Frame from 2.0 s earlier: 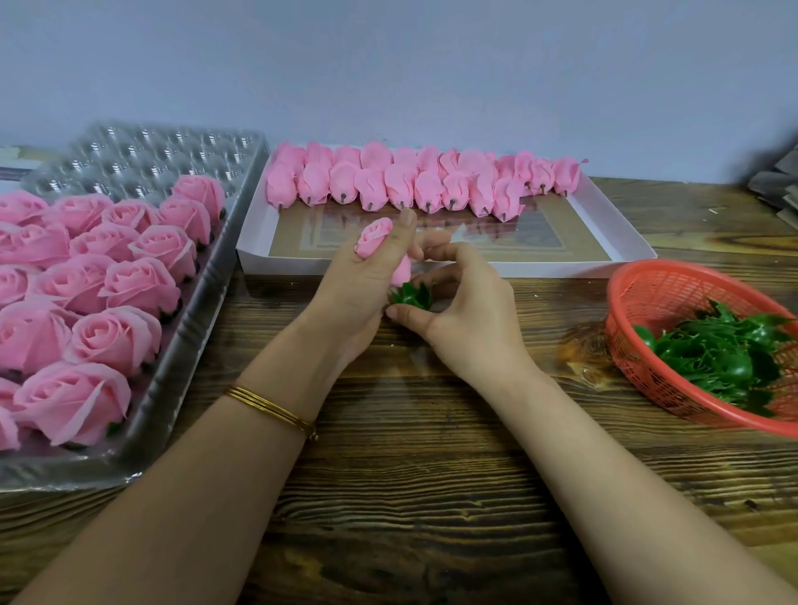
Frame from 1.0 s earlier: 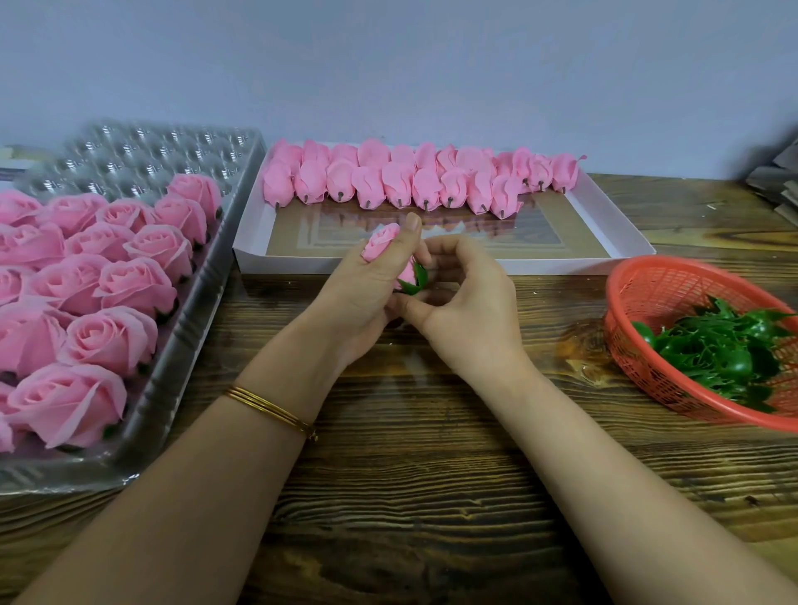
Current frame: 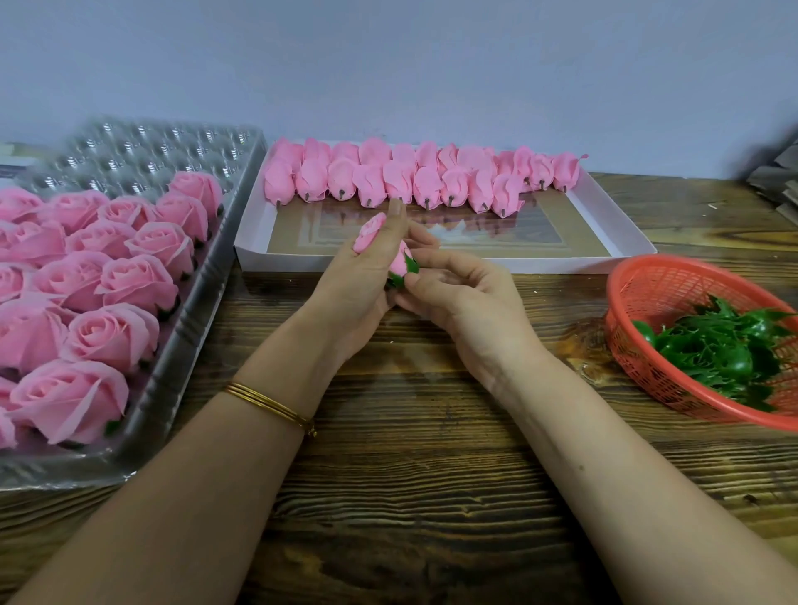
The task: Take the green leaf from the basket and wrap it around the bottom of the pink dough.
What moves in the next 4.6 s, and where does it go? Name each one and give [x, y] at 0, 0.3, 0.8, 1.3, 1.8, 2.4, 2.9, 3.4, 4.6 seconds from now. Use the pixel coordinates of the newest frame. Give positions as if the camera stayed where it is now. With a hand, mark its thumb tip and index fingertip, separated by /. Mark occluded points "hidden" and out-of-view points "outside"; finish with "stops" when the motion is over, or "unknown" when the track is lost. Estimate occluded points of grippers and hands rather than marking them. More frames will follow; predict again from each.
pink dough rose: [383, 246] [384, 246] [389, 247] [391, 247] [387, 245] [391, 249] [395, 251] [396, 253] [403, 242]
left hand: [401, 203]/[429, 244] [408, 205]/[439, 244] [420, 206]/[453, 205] [425, 207]/[451, 197] [412, 202]/[442, 192] [416, 208]/[449, 205] [418, 217]/[450, 206] [430, 220]/[461, 213] [453, 271]/[446, 239]
right hand: [404, 284]/[400, 263] [400, 286]/[400, 261] [401, 289]/[403, 261] [413, 271]/[401, 257] [415, 267]/[410, 271] [412, 276]/[398, 272] [418, 279]/[398, 254] [414, 292]/[400, 268] [417, 281]/[404, 267]

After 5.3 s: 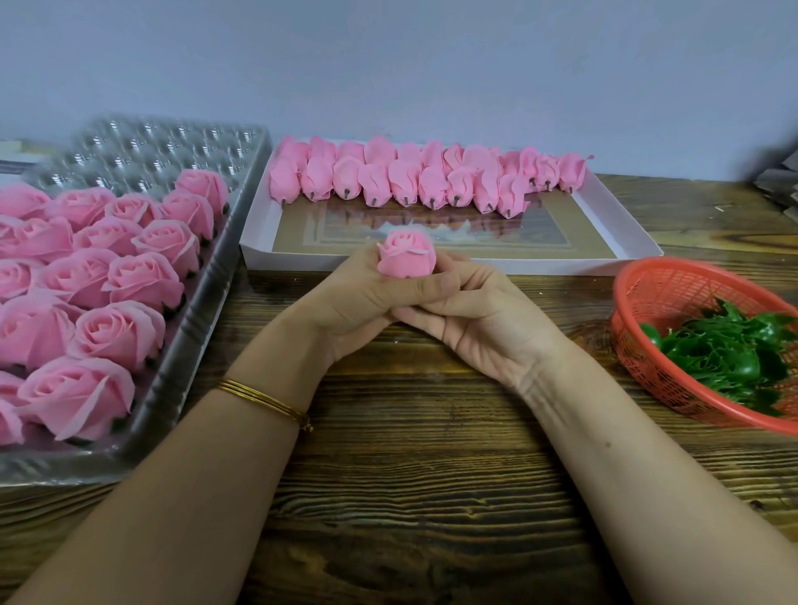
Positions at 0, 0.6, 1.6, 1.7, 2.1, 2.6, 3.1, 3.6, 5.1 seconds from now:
pink dough rose: [407, 256] [410, 259] [427, 278] [426, 282] [431, 274] [430, 271] [441, 285] stops
left hand: [462, 283]/[469, 273] [453, 280]/[466, 278] [471, 291]/[465, 284] [467, 297]/[470, 290] [452, 298]/[452, 308] [458, 295]/[456, 298] [482, 324]/[463, 322] [484, 334]/[459, 324] [454, 331]/[455, 320]
right hand: [415, 297]/[387, 263] [421, 302]/[395, 267] [432, 248]/[432, 242] [426, 251]/[419, 242] [407, 269]/[405, 240] [398, 287]/[394, 240] [462, 244]/[417, 238] [428, 294]/[404, 269] [407, 276]/[384, 265]

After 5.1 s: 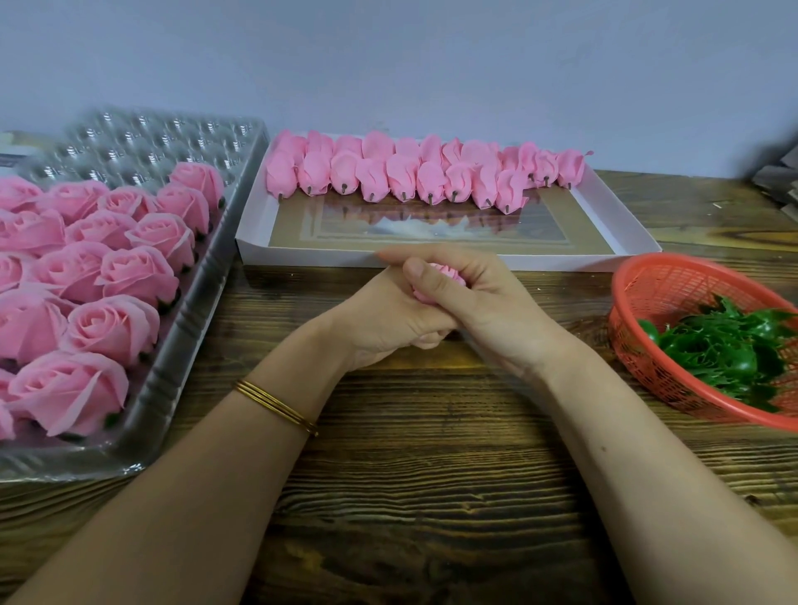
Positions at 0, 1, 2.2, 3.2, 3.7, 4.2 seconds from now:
left hand: [452, 326]/[452, 315] [462, 297]/[468, 295] [447, 283]/[448, 297] [453, 295]/[456, 293] [471, 296]/[460, 298] [454, 304]/[467, 296]
right hand: [404, 271]/[381, 260] [424, 241]/[414, 285] [392, 282]/[404, 250] [412, 265]/[411, 249] [437, 236]/[427, 223] [411, 265]/[397, 244]

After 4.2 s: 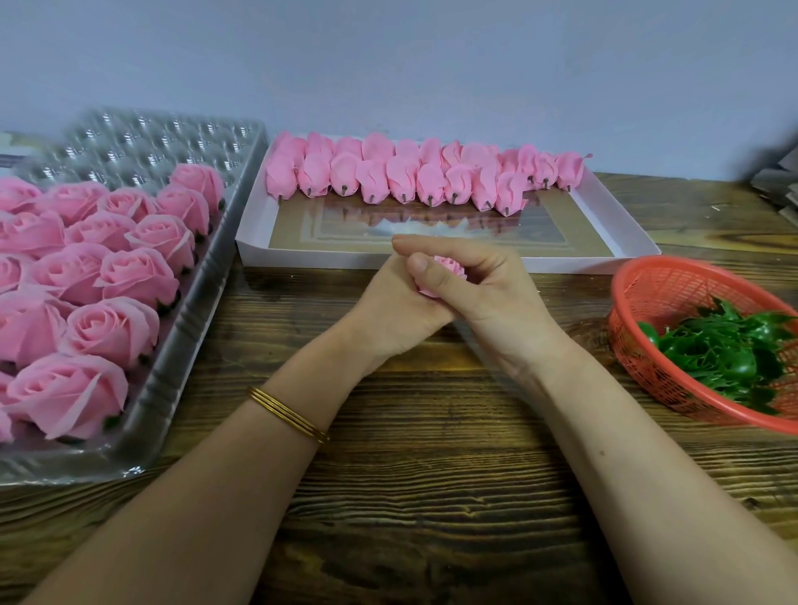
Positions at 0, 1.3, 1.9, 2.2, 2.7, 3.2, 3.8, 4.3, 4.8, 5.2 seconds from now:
pink dough rose: [441, 274] [450, 290] [446, 278] [447, 280] [421, 259] [399, 233] [410, 244] [415, 247] [421, 237] [426, 241]
left hand: [454, 307]/[468, 299] [488, 338]/[460, 334] [488, 330]/[465, 315] [486, 340]/[465, 314] [468, 297]/[476, 290] [454, 258]/[459, 256] [459, 266]/[456, 262] [468, 272]/[467, 263] [475, 266]/[448, 205] [471, 261]/[448, 206]
right hand: [411, 268]/[398, 247] [454, 252]/[418, 256] [430, 294]/[406, 264] [423, 309]/[397, 262] [448, 275]/[412, 228] [428, 283]/[413, 246] [422, 291]/[400, 262] [422, 292]/[398, 252] [430, 285]/[403, 255] [427, 291]/[411, 259]

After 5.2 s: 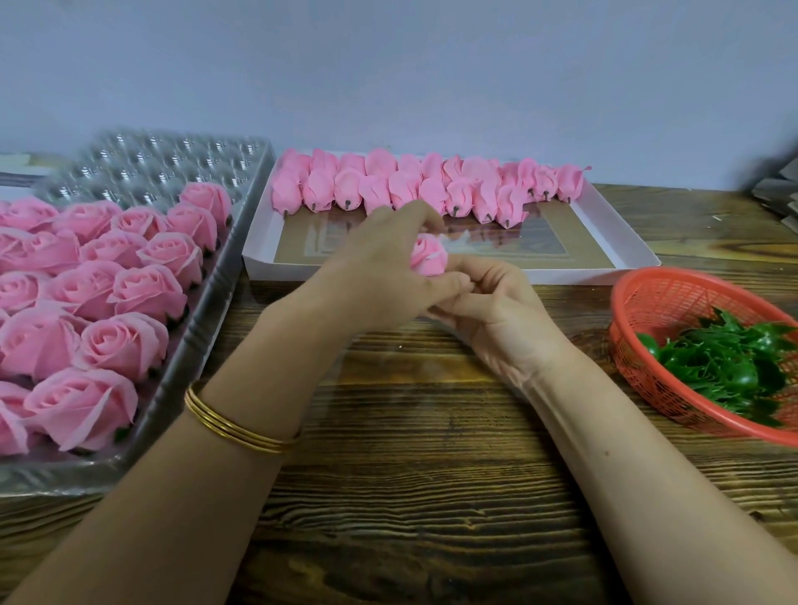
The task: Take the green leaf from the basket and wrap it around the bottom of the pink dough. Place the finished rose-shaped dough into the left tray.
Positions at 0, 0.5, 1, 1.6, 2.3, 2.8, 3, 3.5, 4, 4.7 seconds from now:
pink dough rose: [426, 256] [424, 265] [421, 268] [237, 78] [162, 153] hidden hidden hidden hidden hidden
green leaf calyx: hidden hidden hidden [252, 130] [157, 188] hidden hidden hidden hidden hidden
left hand: [470, 274]/[448, 221] [439, 274]/[428, 257] [442, 272]/[424, 262] [259, 100]/[267, 104] [165, 187]/[165, 181] [164, 199]/[170, 203] [165, 217]/[156, 234] [168, 203]/[169, 205] [164, 202]/[175, 209] [169, 203]/[182, 210]
right hand: [428, 304]/[412, 272] [413, 310]/[430, 261] [415, 320]/[422, 267] [434, 306]/[423, 273] stops

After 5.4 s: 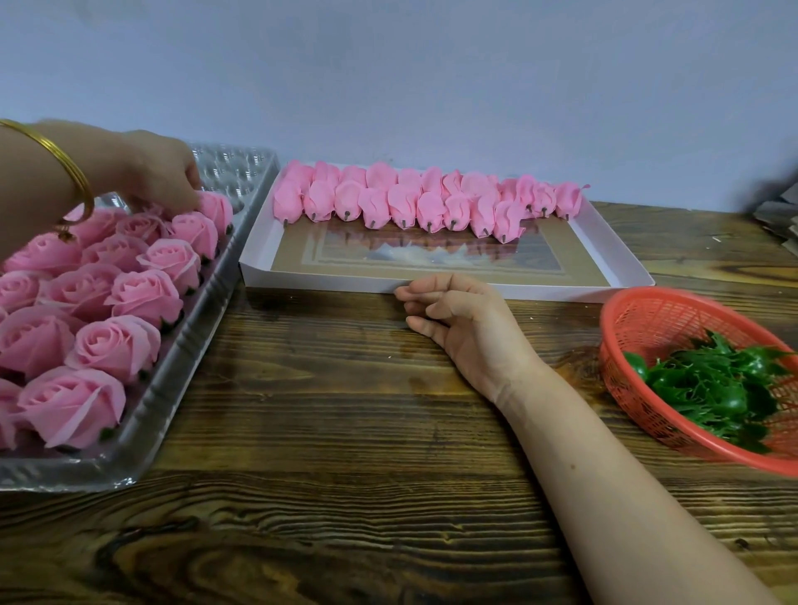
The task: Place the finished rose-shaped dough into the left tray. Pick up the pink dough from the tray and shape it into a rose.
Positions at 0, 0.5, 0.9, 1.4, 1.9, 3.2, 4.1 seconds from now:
left hand: [181, 203]/[184, 212] [183, 207]/[190, 211] [169, 206]/[179, 205] [206, 149]/[204, 151] [375, 166]/[394, 159] [378, 263]/[387, 252] [382, 261]/[391, 252]
right hand: [424, 315]/[409, 291] [424, 317]/[409, 291] [425, 315]/[409, 291] [424, 315]/[408, 291] [425, 315]/[409, 291] [514, 225]/[513, 220] [503, 206]/[517, 211]

